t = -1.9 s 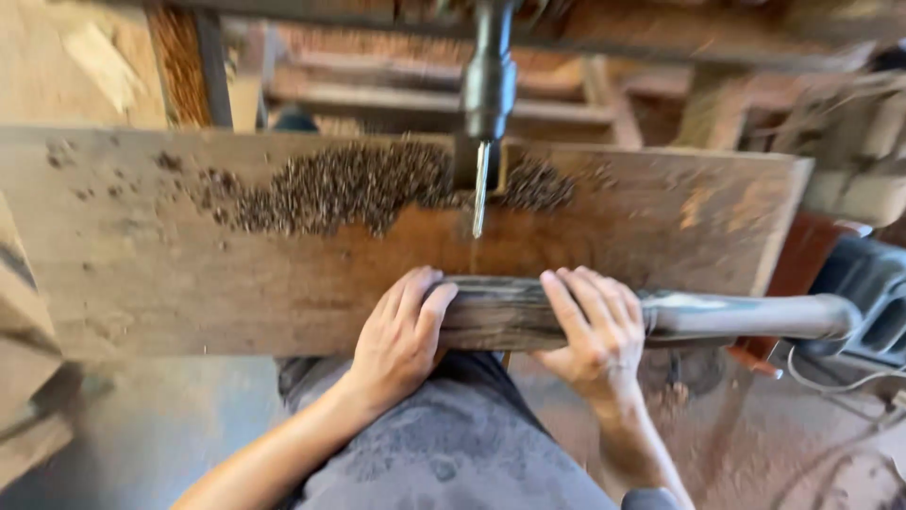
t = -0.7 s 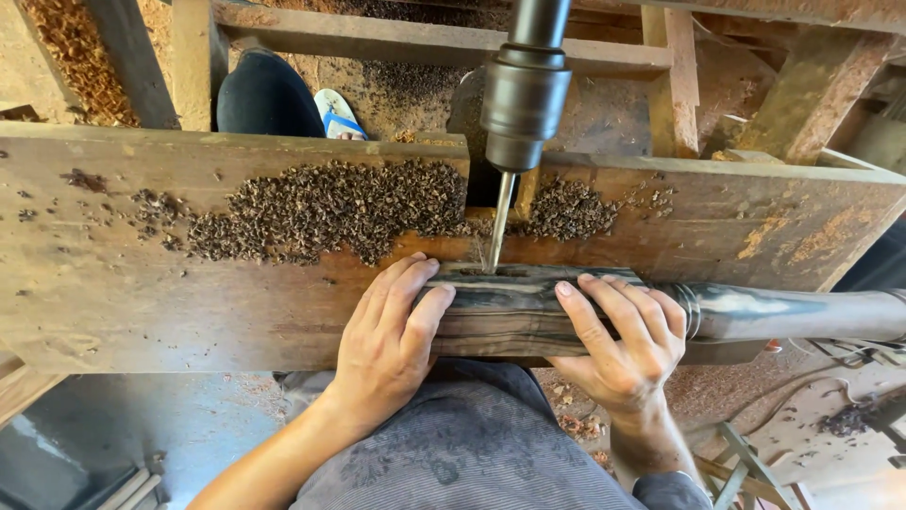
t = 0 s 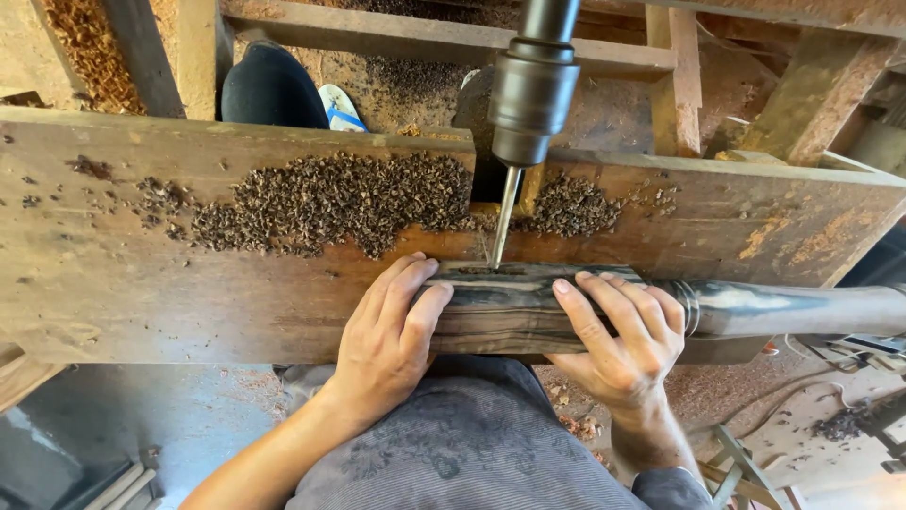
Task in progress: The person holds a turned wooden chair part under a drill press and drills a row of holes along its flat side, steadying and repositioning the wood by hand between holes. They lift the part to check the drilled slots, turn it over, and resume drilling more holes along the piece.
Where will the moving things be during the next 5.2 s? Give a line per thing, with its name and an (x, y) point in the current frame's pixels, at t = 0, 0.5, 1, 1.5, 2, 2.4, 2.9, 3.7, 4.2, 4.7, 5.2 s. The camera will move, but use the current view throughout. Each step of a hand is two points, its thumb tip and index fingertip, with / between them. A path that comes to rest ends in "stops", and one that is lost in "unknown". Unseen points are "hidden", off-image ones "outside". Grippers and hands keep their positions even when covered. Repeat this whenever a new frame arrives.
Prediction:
dark striped turned wooden chair leg: (665, 309) (668, 305) (664, 302) (669, 301) (669, 306) (675, 299) (674, 296) (677, 301) (675, 295) (683, 289) (675, 308)
left hand: (427, 316)/(442, 282) (431, 310)/(444, 275) (427, 312)/(437, 276) (426, 303)/(438, 269) (426, 311)/(438, 277) (432, 310)/(447, 272) (430, 307)/(443, 268) (429, 316)/(440, 277) (427, 310)/(441, 270) stops
right hand: (548, 318)/(561, 283) (554, 319)/(566, 276) (550, 316)/(561, 275) (552, 311)/(565, 270) (557, 323)/(564, 277) (557, 311)/(569, 273) (555, 308)/(566, 270) (561, 322)/(566, 276) (561, 311)/(567, 269) (561, 307)/(571, 261) (544, 307)/(570, 270)

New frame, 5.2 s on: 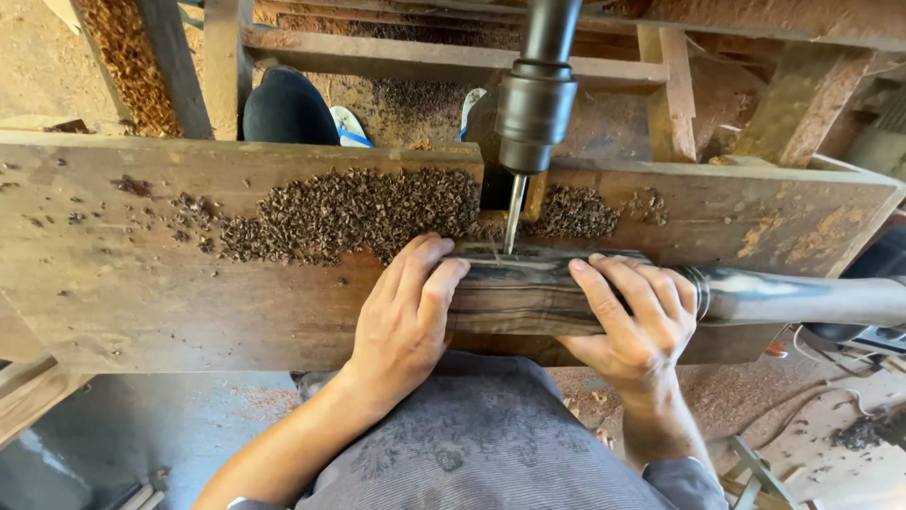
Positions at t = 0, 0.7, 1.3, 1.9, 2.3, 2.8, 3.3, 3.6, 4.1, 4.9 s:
dark striped turned wooden chair leg: (679, 293) (674, 289) (680, 288) (670, 286) (678, 298) (697, 290) (701, 286) (677, 287) (683, 296) (659, 303)
left hand: (441, 293)/(457, 258) (448, 298)/(457, 262) (454, 296)/(464, 263) (424, 295)/(438, 258) (441, 299)/(452, 271) (444, 295)/(459, 265) (434, 302)/(456, 260) (411, 308)/(430, 263) (441, 294)/(457, 267) (405, 310)/(425, 279)
right hand: (555, 299)/(579, 262) (559, 304)/(574, 267) (561, 305)/(583, 263) (548, 298)/(563, 257) (557, 302)/(581, 263) (569, 306)/(592, 261) (572, 309)/(593, 257) (548, 302)/(572, 255) (555, 293)/(585, 262) (532, 319)/(557, 274)

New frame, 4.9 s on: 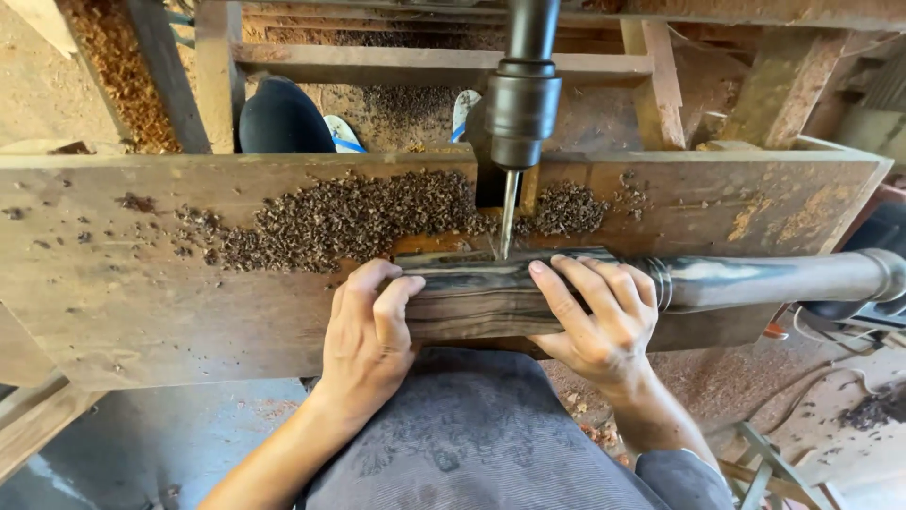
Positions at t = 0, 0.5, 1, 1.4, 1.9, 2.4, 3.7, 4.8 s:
dark striped turned wooden chair leg: (640, 286) (649, 278) (690, 270) (675, 276) (683, 282) (685, 321) (666, 428) (692, 277)
left hand: (395, 309)/(409, 277) (406, 297)/(415, 262) (450, 294)/(459, 263) (425, 298)/(442, 263) (422, 298)/(439, 266) (451, 338)/(462, 309) (472, 439)/(455, 391) (440, 301)/(451, 268)
right hand: (519, 311)/(539, 264) (535, 290)/(547, 253) (568, 289)/(588, 251) (556, 296)/(573, 251) (548, 298)/(574, 254) (570, 341)/(581, 296) (565, 407)/(637, 409) (614, 309)/(626, 264)

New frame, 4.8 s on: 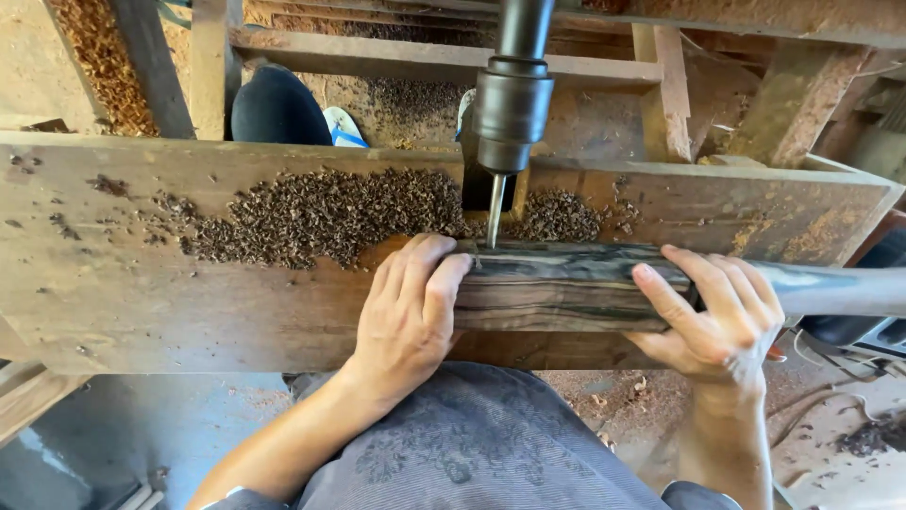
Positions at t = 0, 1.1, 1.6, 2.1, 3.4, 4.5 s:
dark striped turned wooden chair leg: (705, 288) (728, 295) (678, 289) (692, 296) (645, 363) (619, 430)
left hand: (444, 290)/(458, 256) (466, 285)/(481, 252) (406, 287)/(429, 243) (429, 289)/(450, 249) (463, 385)/(428, 319) (440, 437)/(460, 424)
right hand: (620, 315)/(637, 270) (638, 302)/(663, 271) (600, 321)/(606, 266) (620, 310)/(629, 270) (573, 357)/(593, 337) (553, 410)/(614, 396)

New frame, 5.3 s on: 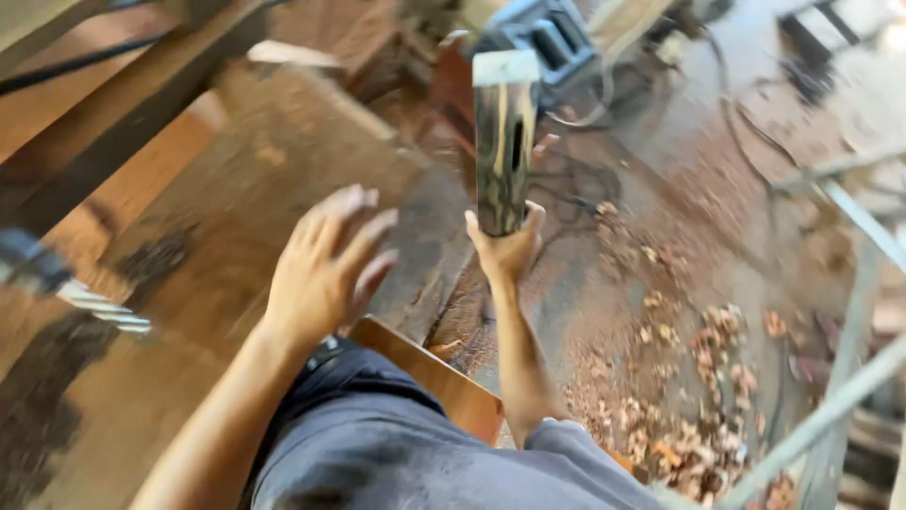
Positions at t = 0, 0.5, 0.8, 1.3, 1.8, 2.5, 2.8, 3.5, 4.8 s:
dark striped turned wooden chair leg: (501, 220) (567, 192) (587, 186) (578, 189) (608, 228) (553, 329) (543, 323) (560, 302) (549, 279)
left hand: (387, 266)/(386, 220) (374, 313)/(370, 287) (372, 301)/(366, 276) (365, 291)/(360, 267) (380, 307)/(375, 285) (471, 291)/(472, 264) (540, 310)/(531, 244) (588, 316)/(576, 242) (583, 288)/(549, 205)
right hand: (468, 218)/(514, 209) (550, 161)/(583, 181) (569, 156)/(601, 183) (561, 156)/(597, 186) (586, 208)/(653, 191) (533, 311)/(566, 312) (522, 305)/(570, 300) (539, 288)/(601, 270) (525, 273)/(564, 246)

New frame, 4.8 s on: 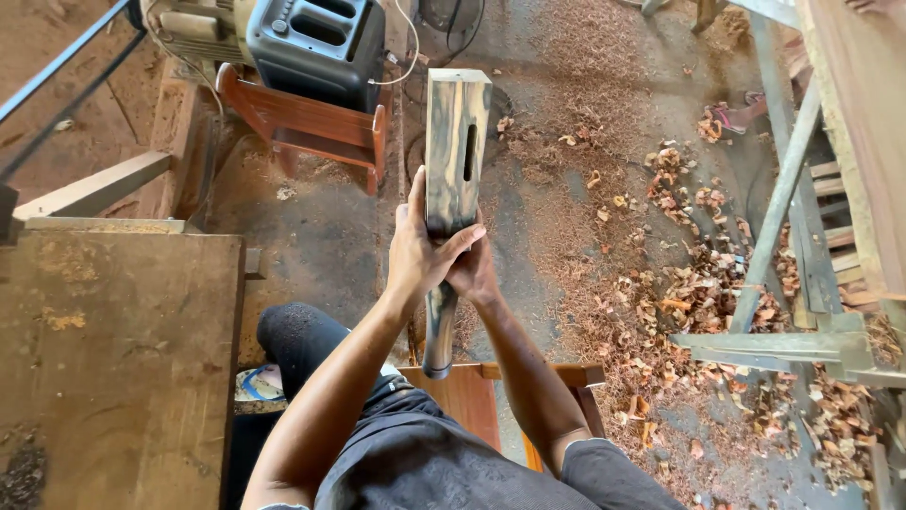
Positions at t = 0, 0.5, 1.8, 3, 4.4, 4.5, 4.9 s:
dark striped turned wooden chair leg: (449, 238) (545, 147) (393, 87) (490, 107) (378, 364) (355, 358) outside
left hand: (478, 234)/(412, 170) (458, 222)/(407, 147) (408, 83)/(367, 34) (511, 113)/(482, 68) outside/(270, 450) outside outside
right hand: (426, 243)/(452, 197) (505, 156)/(471, 118) (512, 311)/(512, 273) (503, 295)/(503, 261) (380, 339)/(375, 305) (339, 365)/(326, 341) outside

